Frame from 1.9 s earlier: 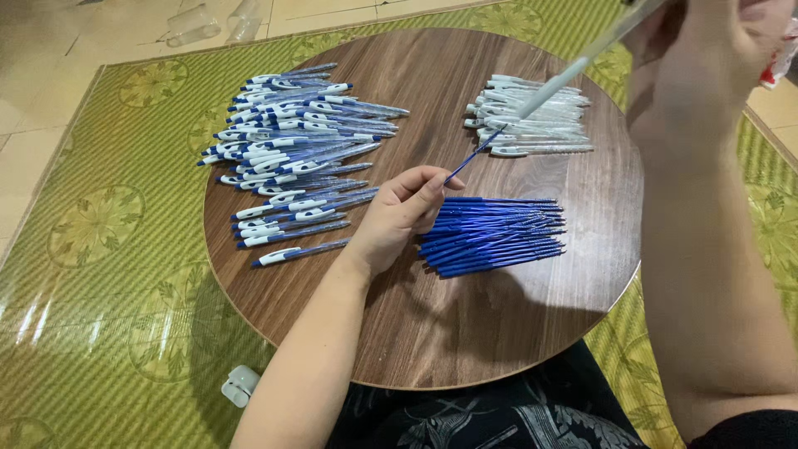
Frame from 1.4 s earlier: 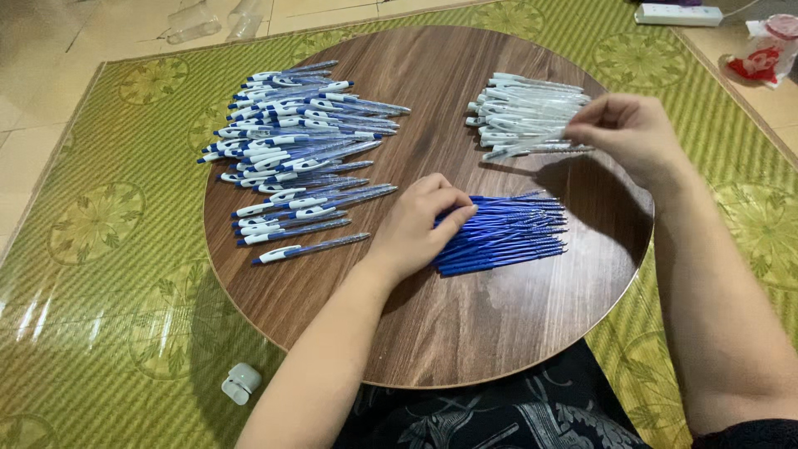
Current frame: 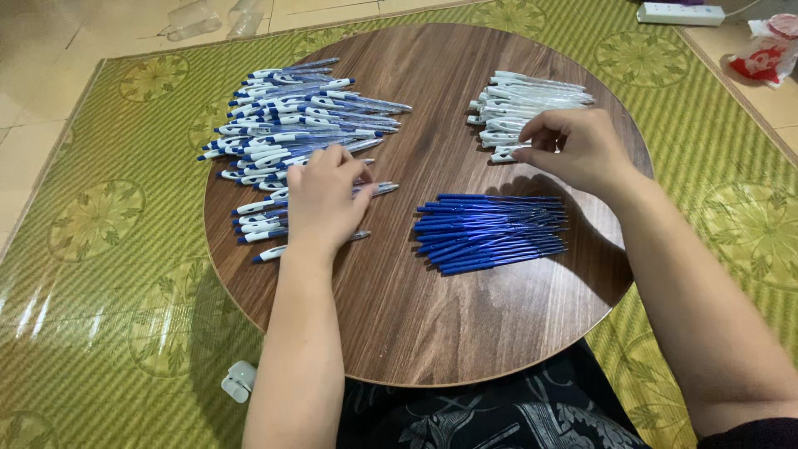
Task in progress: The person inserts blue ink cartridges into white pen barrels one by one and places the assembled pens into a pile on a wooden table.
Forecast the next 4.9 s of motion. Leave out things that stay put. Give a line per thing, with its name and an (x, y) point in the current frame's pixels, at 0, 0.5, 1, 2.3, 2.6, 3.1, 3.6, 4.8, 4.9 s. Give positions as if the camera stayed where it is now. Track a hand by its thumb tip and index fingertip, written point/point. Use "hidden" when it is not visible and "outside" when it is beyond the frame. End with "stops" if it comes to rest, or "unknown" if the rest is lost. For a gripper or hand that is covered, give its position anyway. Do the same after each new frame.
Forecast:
white and clear pen barrel: (343, 195) (386, 174) (420, 180) (511, 131) (551, 123) (578, 101) (634, 66) (537, 141) (536, 141)
blue ink cartridge: hidden hidden hidden (465, 150) (471, 154) (478, 171) (462, 173) hidden hidden
left hand: (372, 189)/(366, 185) (423, 171)/(404, 172) (448, 176)/(448, 163) (404, 150)/(419, 189) (415, 159)/(436, 177) (460, 185)/(470, 178) (457, 180)/(463, 177) (377, 160)/(380, 155) (370, 158)/(374, 153)
right hand: (520, 155)/(521, 137) (464, 179)/(460, 151) (468, 161)/(462, 155) (562, 103)/(549, 110) (613, 86)/(597, 99) (647, 40)/(626, 65) (687, 18)/(678, 47) (544, 150)/(540, 136) (546, 149)/(541, 135)

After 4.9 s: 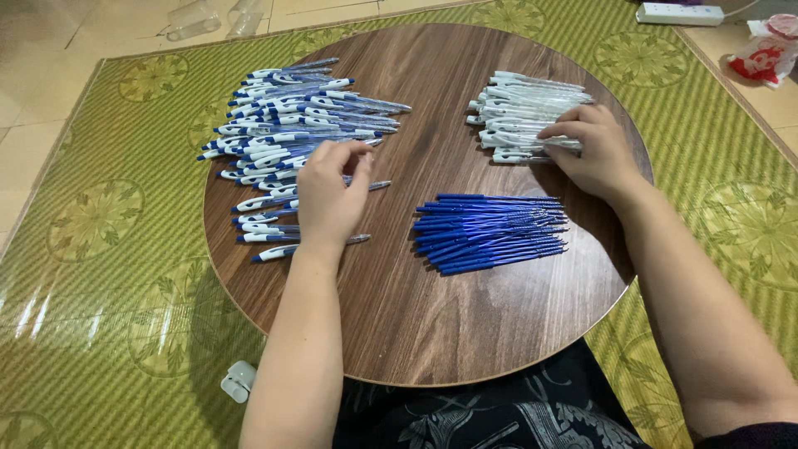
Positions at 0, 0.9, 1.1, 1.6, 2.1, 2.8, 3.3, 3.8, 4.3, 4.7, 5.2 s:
white and clear pen barrel: hidden (340, 196) (340, 198) (377, 178) (478, 141) (491, 142) (490, 131) (528, 92) (615, 56) (554, 95) (536, 106)
blue ink cartridge: hidden hidden hidden hidden hidden hidden (458, 142) (442, 161) (456, 160) (484, 212) hidden
left hand: (369, 157)/(373, 152) (370, 197)/(371, 185) (371, 198)/(368, 192) (412, 172)/(400, 171) (416, 156)/(417, 148) (419, 158)/(435, 167) (391, 145)/(413, 183) (432, 168)/(441, 152) (435, 170)/(441, 175) (483, 220)/(473, 218) (488, 216)/(473, 209)
right hand: (546, 149)/(540, 135) (524, 168)/(530, 149) (527, 165)/(533, 148) (502, 162)/(506, 145) (517, 115)/(525, 121) (533, 119)/(516, 127) (535, 101)/(522, 111) (562, 44)/(555, 65) outside/(685, 23) (570, 87)/(576, 78) (544, 110)/(547, 101)

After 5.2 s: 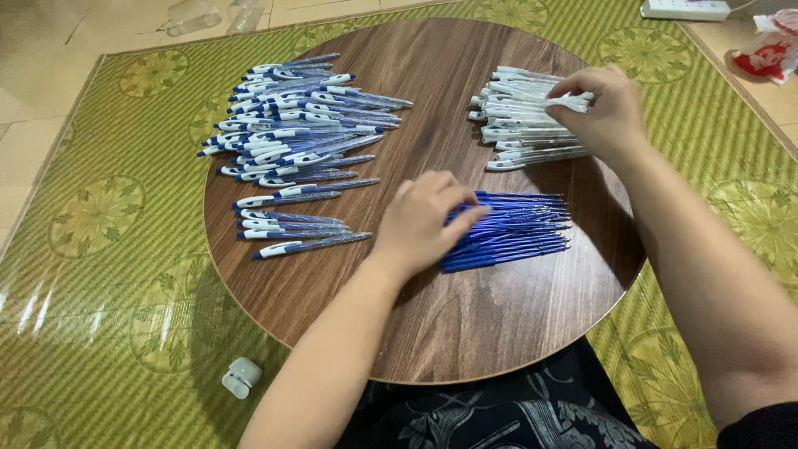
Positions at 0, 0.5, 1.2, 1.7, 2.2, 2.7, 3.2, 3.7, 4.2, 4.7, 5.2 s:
white and clear pen barrel: (327, 187) (326, 190) (403, 176) (480, 131) (484, 136) (526, 103) (581, 72) (559, 101) (543, 124) (538, 124) hidden
blue ink cartridge: hidden hidden hidden hidden hidden (449, 139) (463, 152) (477, 189) (487, 218) hidden hidden
blue and white pen: hidden hidden hidden hidden hidden hidden hidden hidden (296, 233) (315, 221) (332, 211)
blue and white pen: hidden hidden hidden hidden hidden hidden hidden hidden (292, 217) (309, 205) (325, 195)
blue and white pen: hidden hidden hidden hidden hidden hidden hidden hidden (294, 225) (311, 215) (327, 205)
left hand: (490, 214)/(474, 206) (370, 190)/(360, 186) (446, 166)/(437, 160) (410, 147)/(428, 136) (412, 147)/(426, 183) (398, 152)/(423, 165) (436, 168)/(447, 166) (456, 192)/(460, 192) (471, 228)/(465, 225) (377, 190)/(395, 171) (336, 247)/(293, 184)
right hand: (546, 106)/(550, 97) (512, 118)/(514, 106) (445, 168)/(451, 169) (532, 100)/(533, 106) (521, 110)/(501, 121) (580, 66)/(563, 83) outside/(639, 23) (565, 87)/(577, 90) (557, 127)/(565, 115) stops

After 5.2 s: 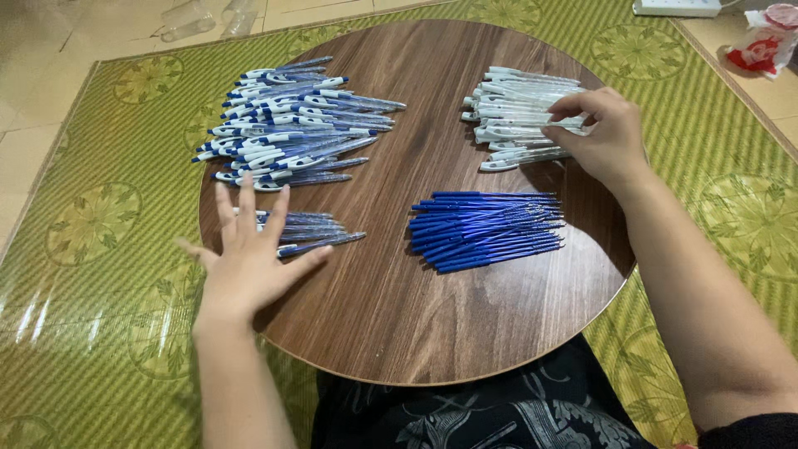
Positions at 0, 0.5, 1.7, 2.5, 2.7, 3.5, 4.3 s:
white and clear pen barrel: (289, 216) (331, 194) (482, 127) (479, 126) (470, 129) (532, 108) (538, 71)
white and clear pen barrel: (308, 244) (349, 210) (340, 205) stops
blue and white pen: (325, 214) (341, 204) (338, 198) stops
blue and white pen: (319, 198) (334, 188) (345, 178) stops
blue and white pen: (321, 208) (336, 199) hidden hidden hidden (333, 196) (333, 196)
left hand: (331, 250)/(287, 189) (351, 216)/(338, 185) (419, 132)/(433, 131) (408, 134)/(433, 167) (394, 132)/(423, 172) (445, 168)/(448, 152) (451, 172)/(453, 165)
right hand: (544, 127)/(551, 111) (543, 133)/(548, 113) (491, 99)/(480, 119) (484, 108)/(482, 121) (482, 107)/(482, 118) (553, 73)/(536, 101) (537, 48)/(535, 66)

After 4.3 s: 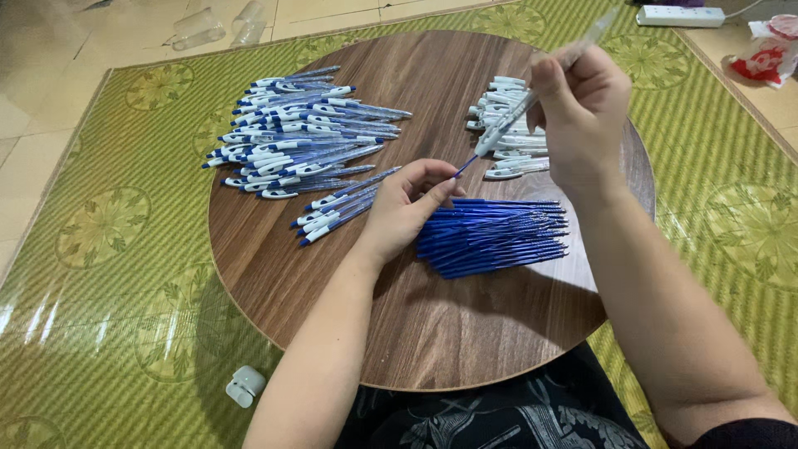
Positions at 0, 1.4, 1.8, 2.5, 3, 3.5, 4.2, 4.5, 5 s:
white and clear pen barrel: (544, 85) (554, 108) (539, 122) (535, 125) hidden hidden hidden hidden hidden
blue ink cartridge: (461, 170) (490, 212) (493, 227) hidden hidden hidden hidden hidden hidden
white and clear pen barrel: (345, 217) (345, 217) (345, 217) (345, 217) (348, 215) (402, 191) (484, 135) (494, 135) (507, 123)
left hand: (456, 184)/(458, 177) (466, 230)/(470, 226) (473, 240)/(477, 230) (457, 202)/(462, 194) (385, 204)/(372, 202) (444, 185)/(432, 178) (416, 153)/(431, 135) (426, 158)/(438, 143) (401, 154)/(423, 179)
right hand: (542, 63)/(540, 80) (550, 104)/(562, 97) (557, 132)/(553, 111) (548, 133)/(546, 117) (544, 130)/(544, 119) (454, 185)/(450, 157) (538, 102)/(525, 109) (530, 109)/(522, 114) (549, 98)/(540, 105)

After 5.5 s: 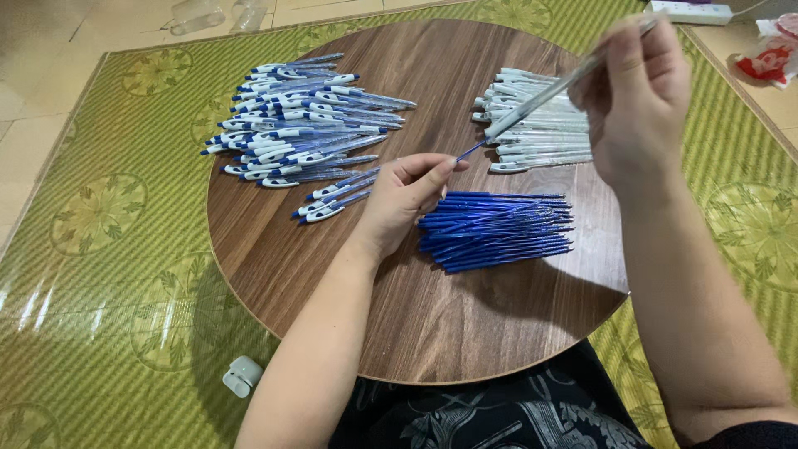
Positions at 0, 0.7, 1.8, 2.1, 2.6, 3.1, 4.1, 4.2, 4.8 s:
white and clear pen barrel: (567, 79) (575, 83) (538, 111) hidden hidden hidden hidden hidden hidden
blue ink cartridge: (471, 151) (478, 179) hidden hidden hidden hidden hidden hidden hidden
blue and white pen: (343, 203) (343, 203) (343, 203) (351, 200) (365, 198) (464, 150) (494, 132) (492, 132) (500, 127)
blue and white pen: (339, 198) (339, 198) hidden hidden (361, 209) (363, 216) stops
left hand: (452, 165)/(466, 166) (469, 186)/(469, 187) (435, 167)/(431, 171) (391, 187)/(371, 182) (401, 184)/(391, 184) (446, 159)/(448, 147) (412, 144)/(457, 137) (412, 146)/(457, 155) (418, 136)/(463, 157)
right hand: (622, 27)/(606, 47) (591, 68)/(594, 69) (531, 113)/(534, 96) (522, 121)/(523, 98) (475, 143)/(472, 115) (518, 104)/(523, 108) (530, 103)/(521, 114) (526, 107)/(517, 113) (539, 105)/(534, 107)

